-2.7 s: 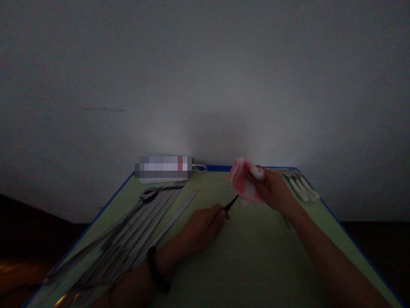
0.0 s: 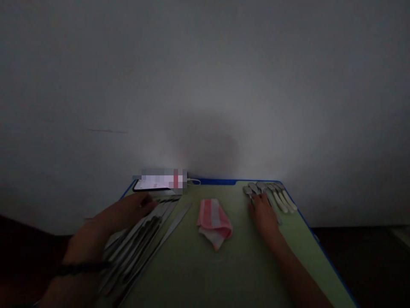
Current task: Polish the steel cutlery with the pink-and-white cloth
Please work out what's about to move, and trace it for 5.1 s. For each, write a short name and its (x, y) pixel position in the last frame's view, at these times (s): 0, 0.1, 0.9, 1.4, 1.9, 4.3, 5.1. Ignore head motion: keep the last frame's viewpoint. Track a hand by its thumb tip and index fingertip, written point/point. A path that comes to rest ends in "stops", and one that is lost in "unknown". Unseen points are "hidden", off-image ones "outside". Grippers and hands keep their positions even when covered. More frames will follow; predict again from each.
pink-and-white cloth: (214, 222) (214, 222) (208, 224) (214, 219) hidden (242, 182) (238, 175)
steel spoon: hidden hidden (131, 232) (130, 222) hidden (220, 204) (208, 181)
left hand: (160, 203)/(154, 210) (156, 204)/(149, 210) (140, 231)/(132, 235) (138, 224)/(134, 230) unknown
right hand: (253, 203)/(252, 197) (252, 204)/(251, 197) (212, 239)/(213, 219) (172, 220)/(171, 206) (188, 225)/(186, 209) (244, 184)/(233, 188) (263, 164)/(238, 155)

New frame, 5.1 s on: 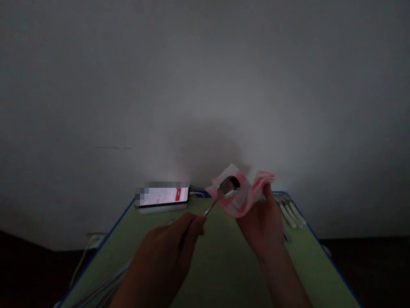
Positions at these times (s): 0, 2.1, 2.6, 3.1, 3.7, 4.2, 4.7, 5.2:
pink-and-white cloth: (242, 193) (238, 262) (229, 224) (223, 200) (234, 202) (241, 196) (232, 198) (253, 197)
steel spoon: (212, 206) (208, 251) (214, 231) (217, 226) (221, 219) (232, 226) (224, 221) (238, 220)
left hand: (203, 226)/(201, 239) (202, 246)/(193, 271) (211, 226)/(208, 249) (225, 226)/(224, 230) (219, 223)/(220, 227) (229, 235)/(219, 254) (226, 230)/(228, 237) (230, 239)/(229, 250)
right hand: (268, 183)/(242, 172) (236, 250)/(225, 245) (235, 203)/(233, 208) (235, 197)/(222, 202) (246, 191)/(240, 188) (258, 187)/(248, 185) (250, 196)/(245, 186) (275, 185)/(257, 178)

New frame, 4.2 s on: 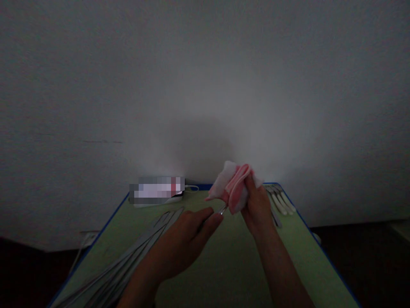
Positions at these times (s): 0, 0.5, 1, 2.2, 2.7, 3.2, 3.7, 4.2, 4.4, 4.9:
pink-and-white cloth: (233, 185) (224, 187) (244, 185) (227, 188) (247, 254) (236, 189) (220, 192) (240, 185) (231, 191) (222, 210)
steel spoon: (224, 211) (216, 207) (230, 206) (226, 206) (218, 236) (227, 206) (222, 201) (220, 208) (222, 210) (215, 193)
left hand: (221, 219)/(212, 237) (217, 214)/(220, 222) (222, 222)/(221, 234) (227, 217)/(229, 221) (207, 230)/(193, 252) (224, 211)/(224, 229) (218, 208)/(225, 218) (212, 220)/(210, 231) (213, 222)/(211, 237) (205, 198)/(201, 207)
right hand: (248, 175)/(240, 174) (241, 183)/(236, 174) (264, 172)/(247, 167) (243, 179)/(232, 184) (236, 244)/(236, 246) (249, 185)/(241, 192) (232, 187)/(222, 190) (254, 178)/(249, 183) (245, 182)/(234, 190) (223, 197)/(217, 200)

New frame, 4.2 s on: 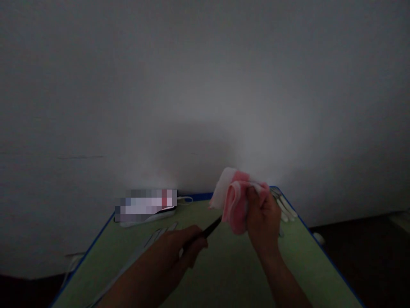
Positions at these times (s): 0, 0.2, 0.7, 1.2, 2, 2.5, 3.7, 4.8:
pink-and-white cloth: (236, 197) (226, 205) (217, 228) (232, 257) (234, 259) (234, 271) (235, 276) (232, 263)
steel spoon: (215, 225) (218, 225) (208, 208) (214, 228) (222, 232) (219, 242) (220, 246) (220, 238)
left hand: (206, 242)/(204, 253) (208, 242)/(207, 259) (197, 215)/(193, 226) (188, 214)/(194, 222) (208, 224)/(211, 221) (204, 234)/(199, 224) (205, 255)/(196, 285) (208, 230)/(214, 228)
right hand: (251, 189)/(247, 194) (241, 193)/(230, 203) (218, 211)/(211, 215) (220, 235)/(224, 244) (223, 237)/(227, 247) (222, 251)/(226, 258) (220, 253)/(227, 259) (219, 244)/(228, 251)

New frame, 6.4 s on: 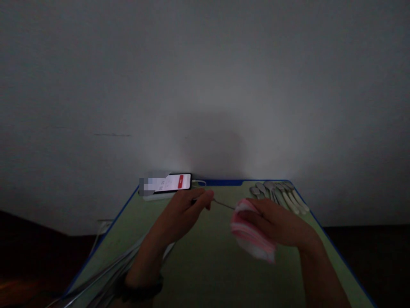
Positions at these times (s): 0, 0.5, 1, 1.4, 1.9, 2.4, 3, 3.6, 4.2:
pink-and-white cloth: (251, 232) (237, 230) (259, 218) (257, 237) (257, 235) (264, 224) (255, 222) (246, 226) (239, 229)
steel spoon: (228, 206) (228, 210) (237, 201) (240, 221) (245, 219) (245, 206) (247, 217) (240, 209) (234, 204)
left hand: (213, 192)/(209, 212) (231, 204)/(222, 222) (220, 209)/(221, 194) (229, 226)/(230, 210) (224, 221)/(231, 205) (216, 219)/(222, 211) (238, 230)/(247, 207) (230, 211)/(223, 227) (226, 205)/(221, 218)
right hand: (242, 213)/(245, 223) (230, 213)/(230, 219) (248, 208)/(253, 212) (241, 224)/(250, 227) (244, 220)/(252, 226) (255, 215)/(263, 220) (248, 208)/(255, 221) (236, 216)/(245, 219) (235, 209)/(225, 211)

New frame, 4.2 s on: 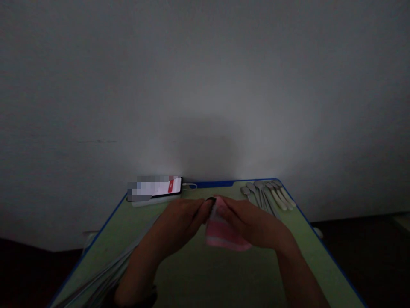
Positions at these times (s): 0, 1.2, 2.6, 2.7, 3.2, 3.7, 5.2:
pink-and-white cloth: (225, 228) (241, 225) (235, 257) (234, 257) (235, 257) (234, 254) (168, 257)
steel spoon: (221, 204) (196, 188) (251, 200) (250, 200) (249, 203) (252, 201) hidden
left hand: (213, 205)/(209, 219) (163, 186)/(169, 191) (247, 238)/(238, 213) (248, 238)/(239, 214) (247, 239)/(238, 213) (245, 232)/(240, 214) unknown
right hand: (220, 208)/(212, 212) (233, 210)/(238, 217) (256, 204)/(252, 198) (255, 203)/(251, 198) (252, 205)/(252, 204) (252, 201)/(252, 198) (151, 245)/(170, 237)

